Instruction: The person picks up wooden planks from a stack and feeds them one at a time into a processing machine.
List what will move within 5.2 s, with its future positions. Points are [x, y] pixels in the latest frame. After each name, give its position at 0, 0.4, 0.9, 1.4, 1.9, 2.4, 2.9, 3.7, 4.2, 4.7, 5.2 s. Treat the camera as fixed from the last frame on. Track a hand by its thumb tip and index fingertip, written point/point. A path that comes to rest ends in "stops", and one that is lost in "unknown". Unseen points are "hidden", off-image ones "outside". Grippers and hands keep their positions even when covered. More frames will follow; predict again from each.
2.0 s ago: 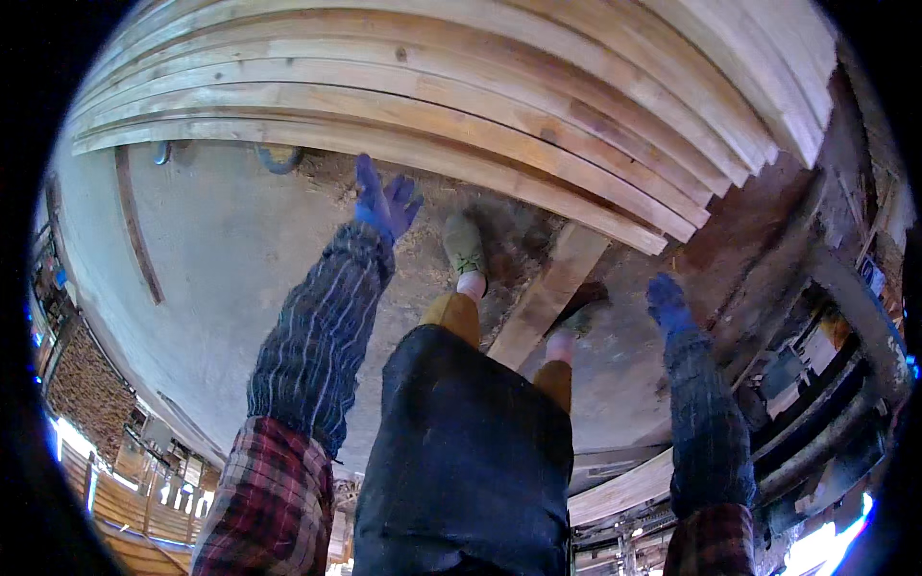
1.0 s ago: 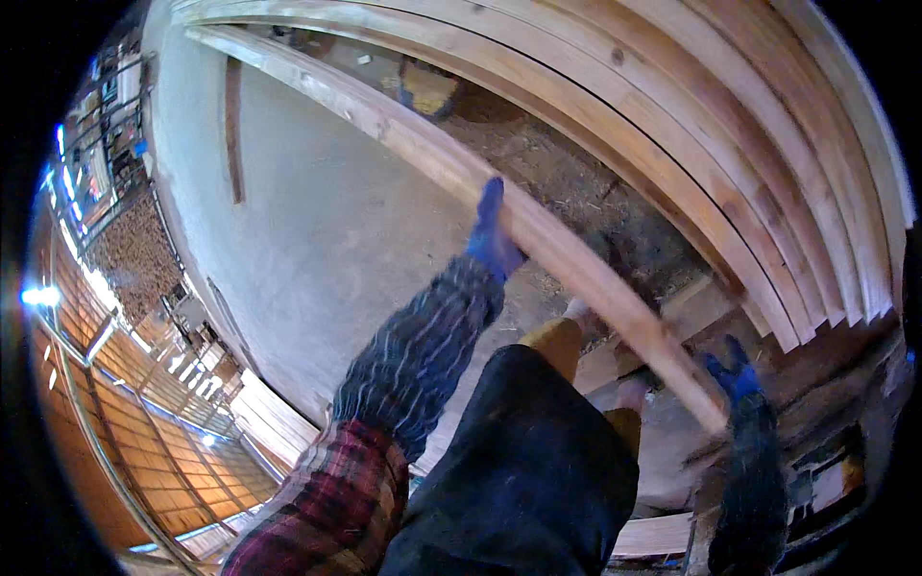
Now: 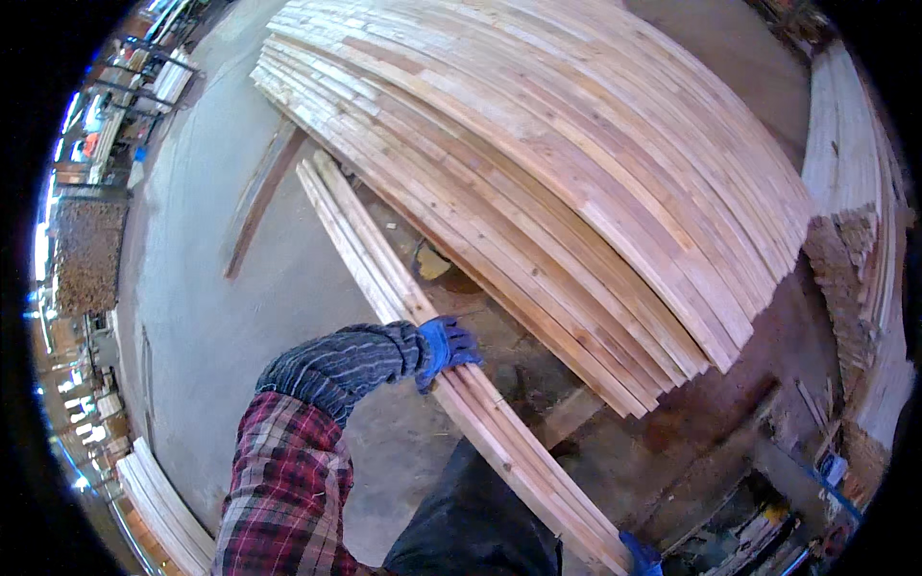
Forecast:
bundle of long wooden planks: [425, 328] [486, 472] [614, 560] [652, 559] [679, 540] [669, 568] outside outside outside hidden hidden
bundle of long wooden planks: hidden hidden hidden hidden hidden hidden hidden [451, 281] [451, 281] [451, 281] [522, 298]
left hand: [427, 383]/[476, 357] [444, 440]/[460, 421] [514, 529]/[570, 510] outside/[677, 575] [525, 507]/[611, 482] outside/[657, 567] [547, 558]/[615, 548] outside [578, 451]/[573, 440] [520, 367]/[512, 361] [521, 295]/[527, 299]
right hand: outside/[618, 531] outside/[624, 573] outside outside outside outside outside outside outside [640, 441]/[640, 438] [636, 415]/[639, 411]

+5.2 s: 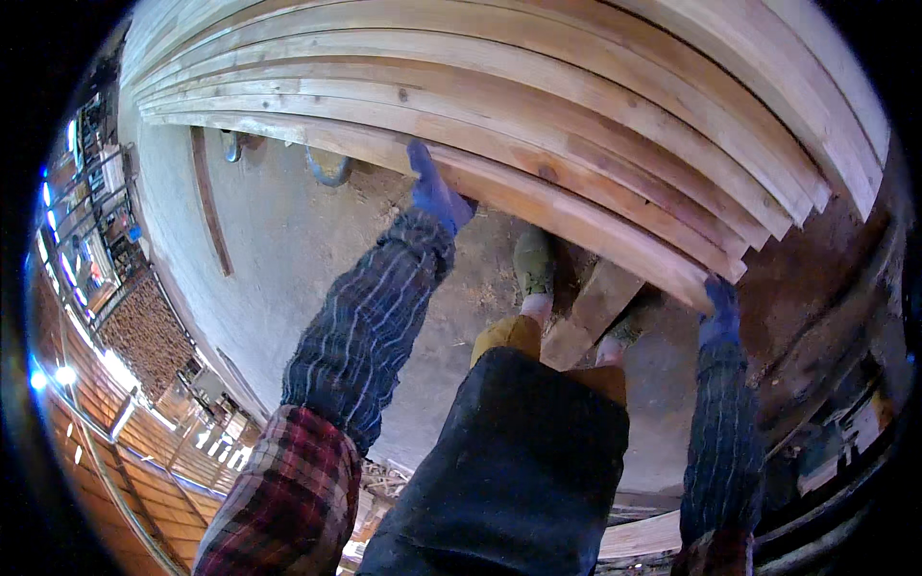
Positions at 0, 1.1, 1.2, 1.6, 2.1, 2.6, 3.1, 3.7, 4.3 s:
bundle of long wooden planks: [396, 151] [93, 402] [98, 400] outside hidden hidden hidden hidden hidden
left hand: [409, 143]/[454, 138] [339, 422]/[335, 375] [314, 378]/[333, 322] [335, 432]/[343, 395] outside outside outside outside outside
right hand: [713, 280]/[718, 268] outside/[649, 514] outside/[684, 543] outside unknown

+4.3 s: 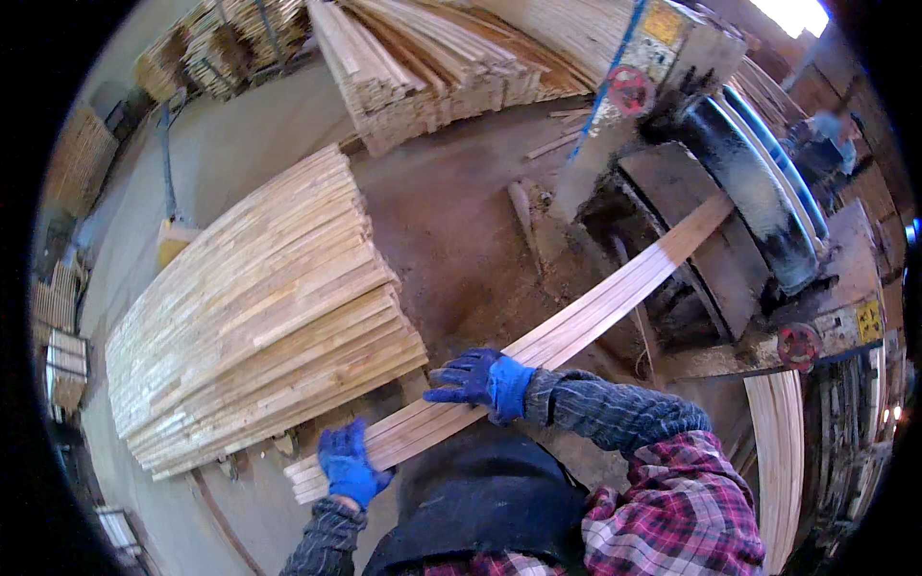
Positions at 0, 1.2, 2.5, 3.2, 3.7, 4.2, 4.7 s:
bundle of long wooden planks: [562, 337] [616, 297] hidden hidden hidden hidden hidden
bundle of long wooden planks: hidden [270, 418] [297, 435] [308, 444] [293, 443] [268, 449] [256, 460]
left hand: [391, 471]/[361, 423] [362, 456]/[362, 456] [329, 438]/[345, 435] [347, 449]/[355, 447] [310, 442]/[321, 441] [285, 450]/[299, 441] [386, 433]/[393, 421]
right hand: [492, 409]/[427, 392] [442, 374]/[443, 363] [460, 397]/[460, 387] [441, 397]/[445, 386] [450, 407]/[450, 396] [426, 399]/[431, 396] [335, 465]/[322, 433]

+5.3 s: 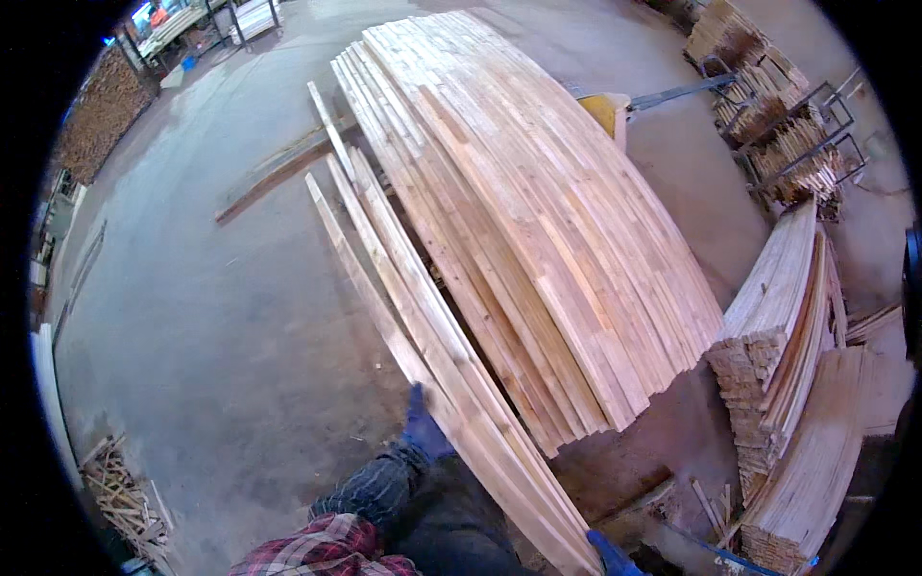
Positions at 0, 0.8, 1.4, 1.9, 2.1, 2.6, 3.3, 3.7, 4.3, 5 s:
bundle of long wooden planks: [439, 367] [433, 351] [448, 365] [513, 399] [579, 396] [607, 512] [556, 552] outside [524, 506] [558, 526]
left hand: [426, 385]/[459, 383] [448, 374]/[454, 377] [449, 353]/[464, 361] [466, 302]/[486, 288] [524, 291]/[559, 263] [437, 105]/[488, 121] [436, 379]/[470, 367] [513, 519]/[515, 520] [462, 479]/[532, 461] [492, 500]/[564, 476]
right hand: [567, 575]/[589, 518] outside/[593, 551] outside/[585, 561] outside/[634, 528] [601, 544]/[647, 458] outside/[651, 559] outside outside/[577, 559] outside outside

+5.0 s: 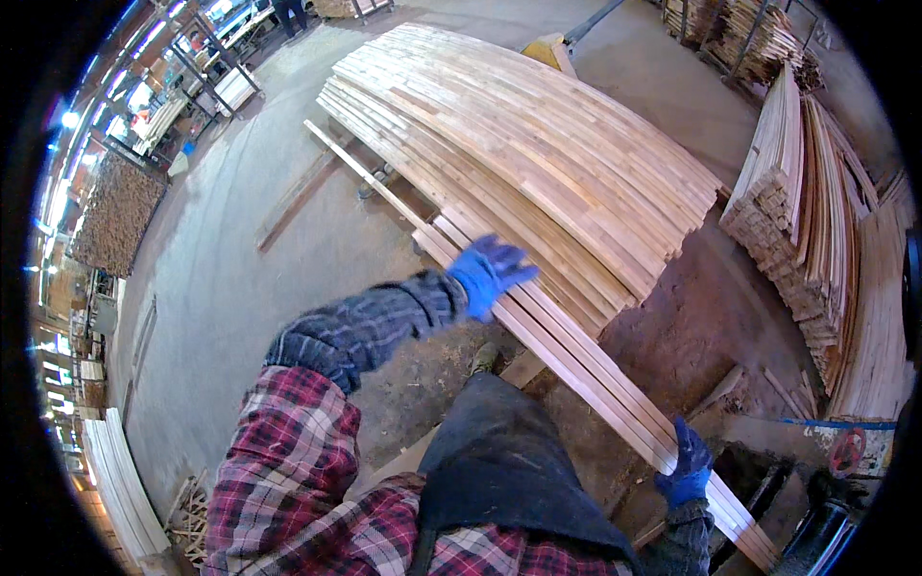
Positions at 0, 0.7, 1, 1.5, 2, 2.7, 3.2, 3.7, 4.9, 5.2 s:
bundle of long wooden planks: [591, 374] [647, 475] [635, 498] hidden hidden hidden hidden hidden hidden hidden
bundle of long wooden planks: hidden hidden [475, 192] [475, 192] [514, 220] [465, 167] [439, 161] [476, 191] [695, 481] [693, 470]
left hand: [495, 323]/[546, 275] [587, 417]/[622, 378] [523, 315]/[526, 303] [483, 268]/[478, 279] [483, 242]/[494, 258] [509, 289]/[517, 300] [490, 310]/[501, 307] [429, 264]/[451, 261] [555, 416]/[608, 375] [463, 301]/[502, 255]
right hand: [658, 469]/[681, 423] [640, 397]/[654, 367] [611, 386]/[619, 375] [624, 368]/[614, 369] [612, 356]/[600, 357] [502, 274]/[506, 273] [513, 343]/[519, 318] [572, 420]/[589, 389] [615, 439]/[633, 397] [642, 482]/[669, 433]

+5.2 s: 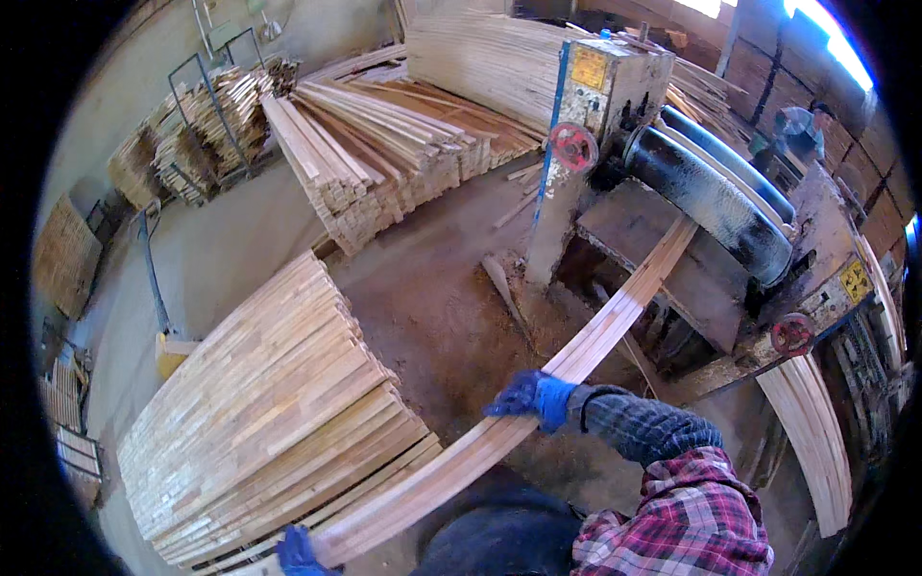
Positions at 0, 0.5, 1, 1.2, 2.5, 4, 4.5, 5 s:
bundle of long wooden planks: [483, 446] [513, 407] [432, 489] [428, 490] [521, 374] hidden hidden hidden
bundle of long wooden planks: [311, 533] [311, 533] [311, 533] [311, 533] [311, 533] [353, 526] [345, 519] [334, 518]
left hand: [345, 561]/[306, 526] [389, 531]/[343, 494] outside/[303, 544] outside/[314, 542] [396, 522]/[396, 521] [371, 525]/[383, 522] [358, 523]/[369, 515] [349, 517]/[360, 511]
right hand: [544, 425]/[487, 408] [495, 440]/[455, 420] [516, 461]/[465, 448] [538, 429]/[496, 411] [441, 475]/[434, 464] [404, 488]/[404, 476] [399, 495]/[397, 486] [387, 490]/[386, 480]

